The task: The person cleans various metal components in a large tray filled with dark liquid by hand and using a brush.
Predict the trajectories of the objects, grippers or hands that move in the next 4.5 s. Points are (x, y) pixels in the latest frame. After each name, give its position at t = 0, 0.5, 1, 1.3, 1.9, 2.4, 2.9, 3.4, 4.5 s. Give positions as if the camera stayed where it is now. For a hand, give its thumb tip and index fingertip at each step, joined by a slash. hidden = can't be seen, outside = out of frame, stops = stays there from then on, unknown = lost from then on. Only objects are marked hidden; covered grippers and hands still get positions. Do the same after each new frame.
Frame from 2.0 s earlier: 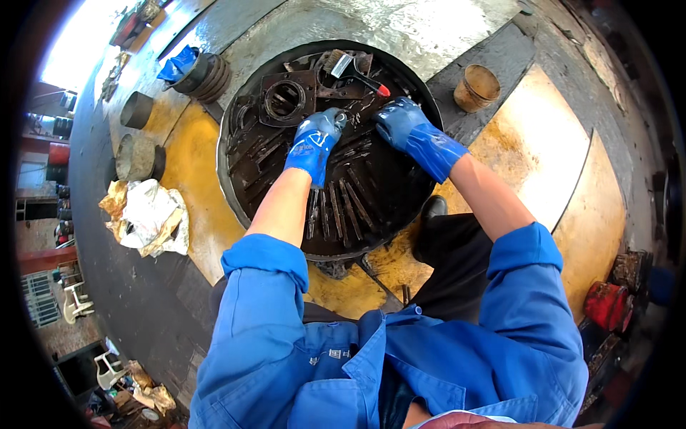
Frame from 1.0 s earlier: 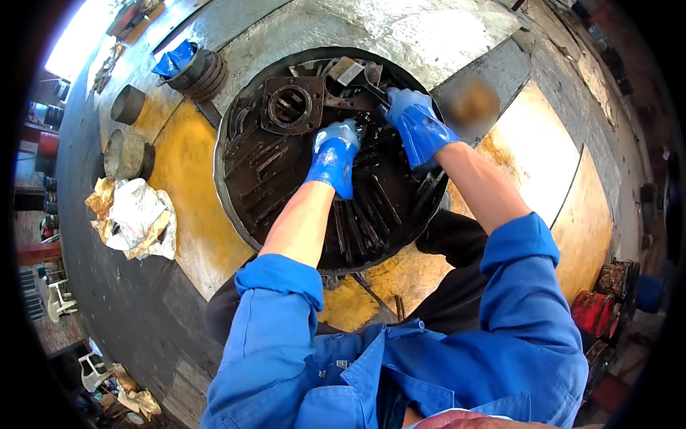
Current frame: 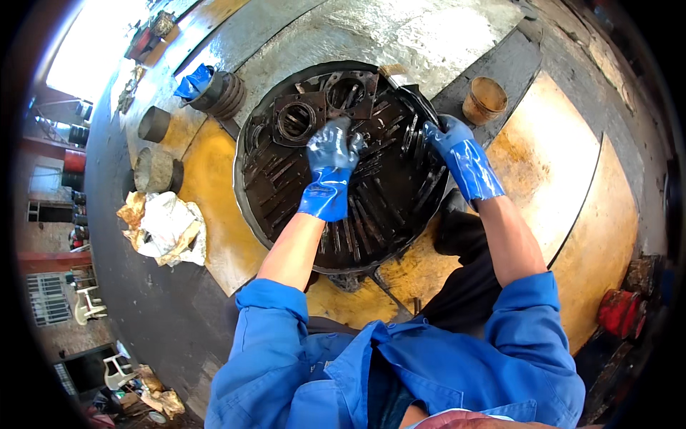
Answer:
square metal flange with raised ring: (298, 118) (293, 110) (300, 123) (310, 141) (398, 191) (401, 177) (396, 163) hidden hidden
left hand: (354, 131)/(342, 119) (313, 121)/(291, 96) (305, 136)/(303, 113) (313, 140)/(309, 124) (376, 186)/(377, 168) (394, 169)/(385, 162) (398, 156)/(392, 153) (394, 157)/(387, 156) (385, 158)/(382, 156)
right hand: (424, 125)/(429, 126) (425, 124)/(432, 120) (424, 120)/(430, 118) (428, 117)/(434, 113) (432, 117)/(441, 111) (431, 118)/(440, 117) (425, 132)/(432, 125) (424, 135)/(429, 126) (422, 130)/(429, 121)

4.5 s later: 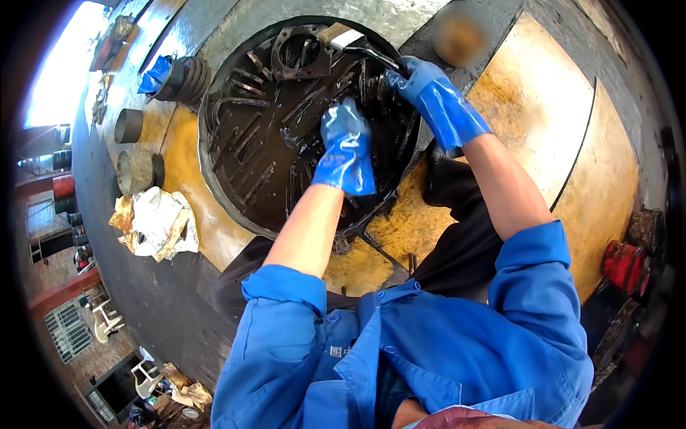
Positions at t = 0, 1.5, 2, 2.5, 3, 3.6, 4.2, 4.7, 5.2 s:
paintbrush with red-tipped black handle: (364, 47) (376, 33) (380, 33) (380, 34) (374, 33) (367, 34) (366, 36) (369, 39) (363, 39)
square metal flange with round bore: (300, 53) (300, 53) (300, 53) (300, 53) (300, 53) (300, 40) (271, 117) (288, 119) (284, 119)
left hand: (353, 110)/(351, 108) (313, 104)/(298, 112) (315, 104)/(306, 114) (306, 114)/(303, 127) (320, 99)/(297, 92) (290, 57)/(282, 51) (267, 118)/(259, 118) (291, 115)/(292, 125) (288, 133)/(275, 123)
right hand: (388, 74)/(397, 64) (392, 61)/(399, 61) (395, 59)/(404, 56) (395, 62)/(404, 56) (394, 64)/(403, 58) (386, 63)/(393, 62) stops

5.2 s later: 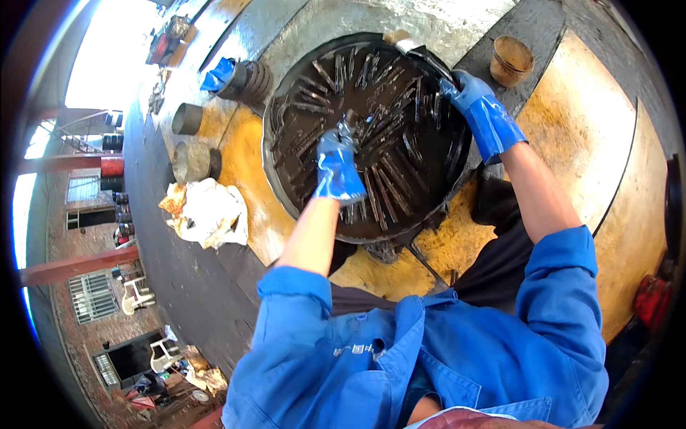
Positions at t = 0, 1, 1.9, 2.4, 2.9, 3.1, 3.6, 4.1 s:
paintbrush with red-tipped black handle: (422, 57) (430, 57) (437, 56) (435, 53) (433, 53) (440, 58) (435, 56) (435, 56)
square metal flange with round bore: (348, 127) (348, 125) (366, 125) (363, 124) (354, 122) (371, 127) (356, 140) (356, 140)
left hand: (351, 140)/(339, 129) (356, 128)/(343, 133) (376, 134)/(362, 132) (374, 126)/(363, 133) (368, 128)/(361, 137) (375, 124)/(371, 142) (332, 116)/(321, 123) (306, 121)/(290, 131)
right hand: (442, 82)/(449, 75) (447, 82)/(455, 77) (455, 83)/(462, 83) (455, 82)/(461, 80) (452, 80)/(457, 79) (459, 80)/(465, 77) (454, 82)/(462, 74) (454, 85)/(461, 77)

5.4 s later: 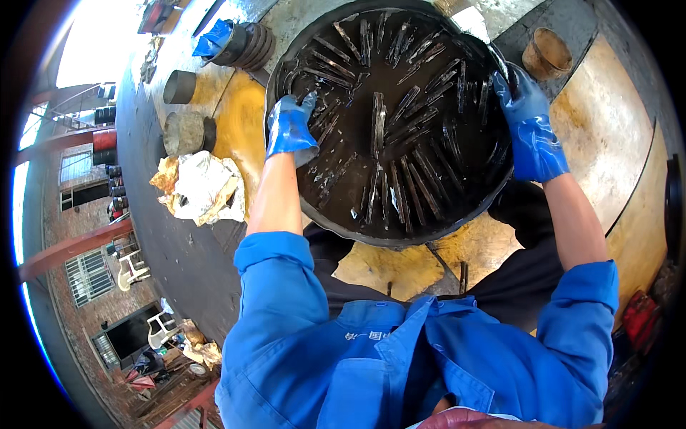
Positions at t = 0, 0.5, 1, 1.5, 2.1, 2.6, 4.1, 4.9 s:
paintbrush with red-tipped black handle: (485, 43) (481, 37) (483, 38) (478, 34) (476, 34) (468, 36) (395, 105) (417, 132)
square metal flange with round bore: (377, 123) (377, 123) (377, 123) (377, 123) (374, 101) (381, 107) (345, 126) (282, 79)
left hand: (313, 98)/(297, 101) (310, 100)/(294, 97) (319, 101)/(306, 99) (322, 99)/(304, 93) (388, 114)/(369, 115) (387, 107)/(368, 116) (335, 114)/(350, 119) (286, 80)/(280, 88)
right hand: (497, 76)/(504, 63) (494, 72)/(502, 60) (499, 77)/(507, 65) (492, 74)/(500, 63) (492, 70)/(502, 59) (491, 73)/(500, 62) (391, 106)/(401, 98) (423, 142)/(416, 125)

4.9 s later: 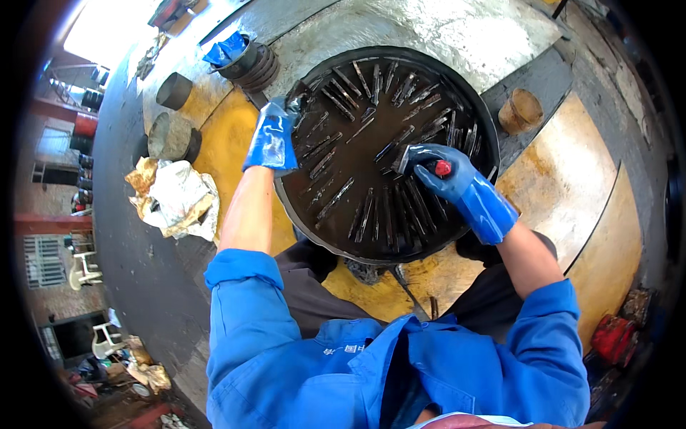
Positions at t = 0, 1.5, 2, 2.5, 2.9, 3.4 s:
square metal flange with round bore: (297, 100) (301, 102) (300, 98) (312, 109) (311, 117) (318, 117)
left hand: (299, 102)/(289, 108) (306, 95)/(294, 105) (308, 93)/(297, 100) (321, 105)/(316, 111) (315, 111)/(304, 118) (316, 122)/(306, 117)

